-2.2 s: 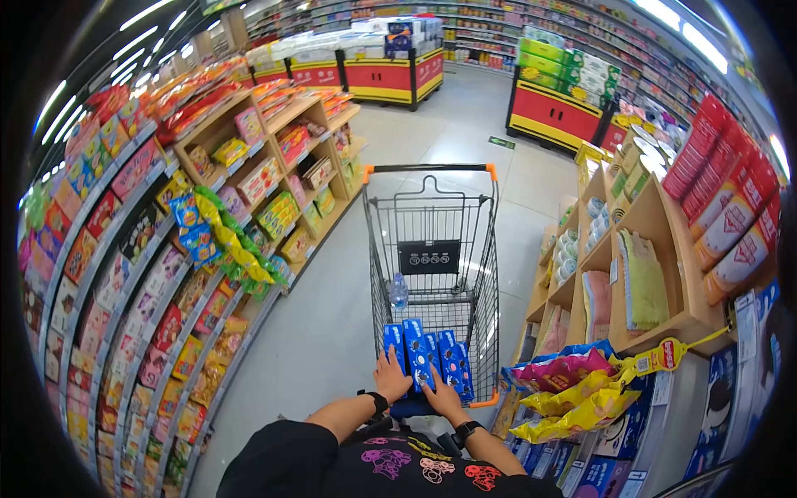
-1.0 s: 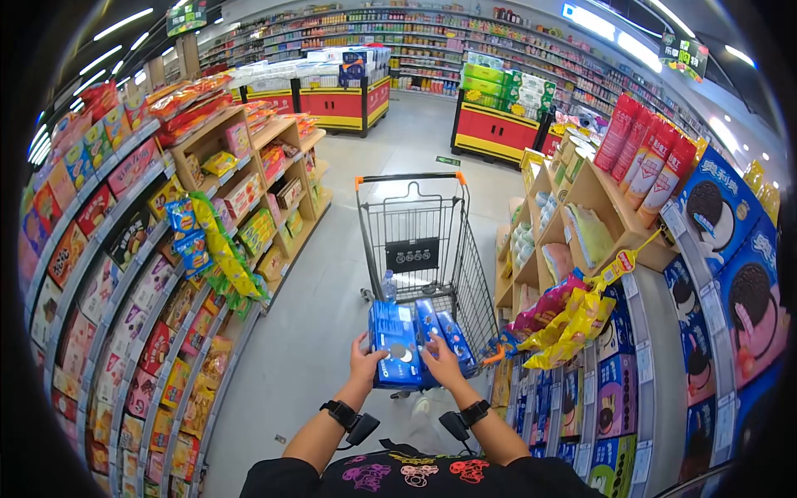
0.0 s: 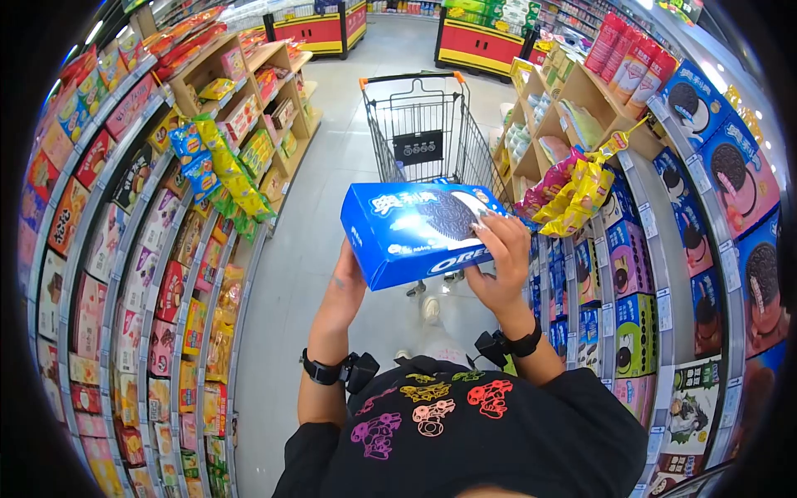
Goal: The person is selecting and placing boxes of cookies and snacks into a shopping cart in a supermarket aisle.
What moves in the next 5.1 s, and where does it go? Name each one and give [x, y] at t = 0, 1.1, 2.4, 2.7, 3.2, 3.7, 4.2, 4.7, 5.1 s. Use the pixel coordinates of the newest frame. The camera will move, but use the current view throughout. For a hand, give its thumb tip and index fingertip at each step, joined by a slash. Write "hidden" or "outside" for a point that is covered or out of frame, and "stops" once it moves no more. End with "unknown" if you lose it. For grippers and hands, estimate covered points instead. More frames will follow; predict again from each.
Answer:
blue Oreo box: [423, 232] [452, 249] [467, 237] [489, 252] [513, 276] [552, 280] [564, 275] [570, 253] [605, 214]
left hand: [333, 274]/[365, 221] [394, 217]/[439, 221] [440, 241]/[452, 208] [495, 300]/[492, 242] [500, 332]/[507, 234] [502, 329]/[511, 244] [516, 320]/[527, 237] [532, 282]/[546, 219] [581, 225]/[592, 189]
right hand: [472, 252]/[478, 230] [503, 282]/[493, 236] [534, 268]/[516, 260] [525, 269]/[500, 260] [507, 264]/[479, 257] unknown

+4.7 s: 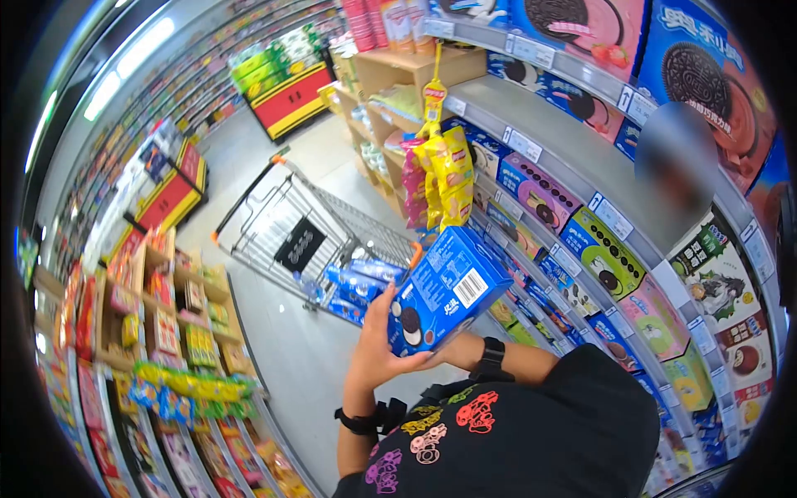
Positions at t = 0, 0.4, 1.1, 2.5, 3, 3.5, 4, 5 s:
blue Oreo box: [446, 291] [467, 192] [415, 232] [314, 262] [284, 263] [306, 271] [285, 265] [296, 270]
blue cloth: hidden hidden hidden [386, 308] [393, 307] [303, 229] [319, 230] [339, 323]
left hand: [429, 353]/[393, 286] [448, 234]/[432, 183] [388, 275]/[374, 215] [295, 278]/[306, 268] [267, 274]/[270, 261] [311, 272]/[303, 255] [267, 273]/[269, 257] [277, 295]/[266, 274]

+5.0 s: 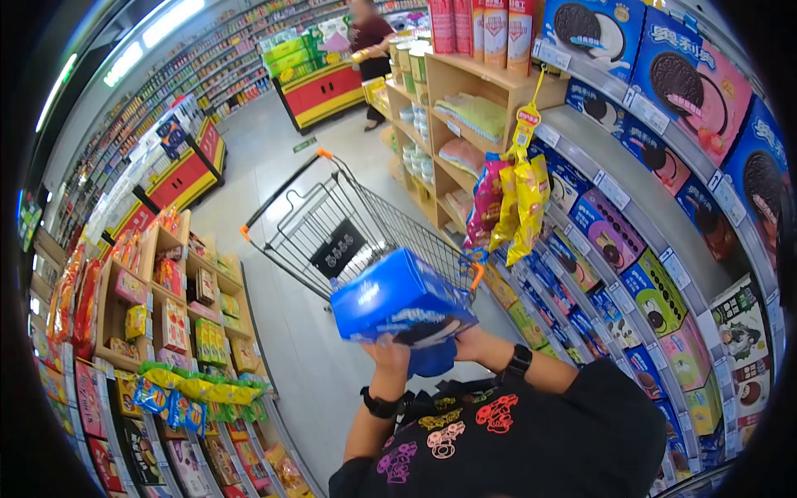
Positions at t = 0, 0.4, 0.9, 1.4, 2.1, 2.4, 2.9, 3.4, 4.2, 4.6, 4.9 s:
blue Oreo box: [401, 303] [379, 290] [402, 297] [415, 312] [454, 313] [442, 322] [459, 344] [442, 368] [316, 427] [310, 372] [353, 316]
blue cloth: [432, 357] [451, 337] [437, 371] [457, 347] [419, 292] [459, 294] [469, 292] [412, 358] [324, 434] [342, 353] [410, 337]
left hand: [378, 332]/[356, 302] [323, 301]/[336, 267] [344, 295]/[365, 267] [381, 298]/[364, 273] [446, 333]/[398, 281] [444, 314]/[412, 297] [438, 323]/[436, 318] [405, 358]/[405, 350] [283, 420]/[287, 417] [278, 354]/[292, 346] [333, 286]/[350, 283]
right hand: [437, 304]/[409, 313] [449, 299]/[430, 299] [440, 319]/[422, 316] [440, 337]/[421, 322] [466, 317]/[447, 291] [453, 319]/[441, 288] [462, 296]/[459, 276] [438, 369]/[409, 356] [352, 435]/[328, 431] [345, 348]/[333, 335] [367, 311]/[370, 303]

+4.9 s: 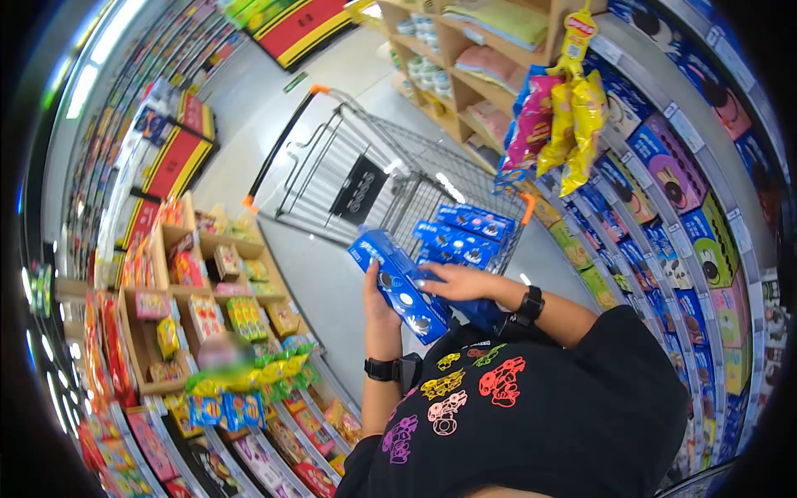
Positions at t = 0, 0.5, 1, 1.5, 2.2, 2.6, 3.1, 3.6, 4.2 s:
blue Oreo box: [400, 286] [428, 219] [391, 184] [396, 197] [390, 203] stops
blue cloth: [473, 308] [461, 257] [384, 181] [390, 219] [423, 198] [479, 281] [475, 271] [464, 210] [441, 219]
blue Oreo box: hidden hidden hidden hidden hidden [451, 245] [453, 242] [427, 138] [339, 124]
left hand: [372, 262]/[391, 251] [421, 191]/[427, 187] [384, 183]/[392, 193] [383, 192]/[389, 193] [395, 194]/[403, 201] [432, 218]/[424, 220] [428, 220]/[426, 221] [400, 148]/[386, 111] [369, 142]/[339, 94]
right hand: [420, 287]/[418, 270] [428, 211]/[437, 211] [381, 156]/[380, 160] [388, 193]/[396, 197] [418, 178]/[420, 185] [485, 252]/[480, 256] [487, 246]/[475, 251] [500, 184]/[475, 182] [454, 171]/[445, 174]

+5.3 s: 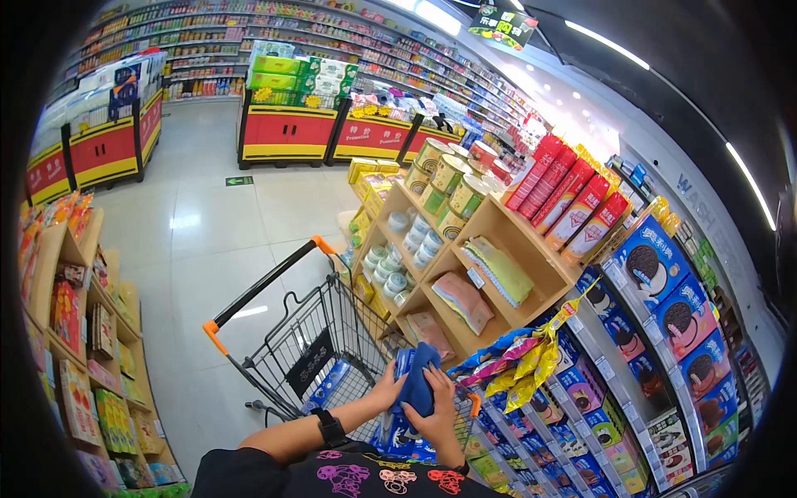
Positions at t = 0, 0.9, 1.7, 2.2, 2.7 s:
blue cloth: [420, 380] [432, 367] [404, 429] [383, 438] [462, 391]
blue Oreo box: [398, 398] [397, 392] [402, 380] [427, 393] [417, 400]
left hand: [409, 372]/[397, 358] [410, 386]/[399, 349] [402, 367]/[403, 327] [418, 419]/[422, 355] [411, 422]/[414, 366]
right hand: [406, 404]/[424, 372] [431, 385]/[442, 357] [411, 394]/[393, 392] [399, 406]/[385, 406] [470, 395]/[472, 381]

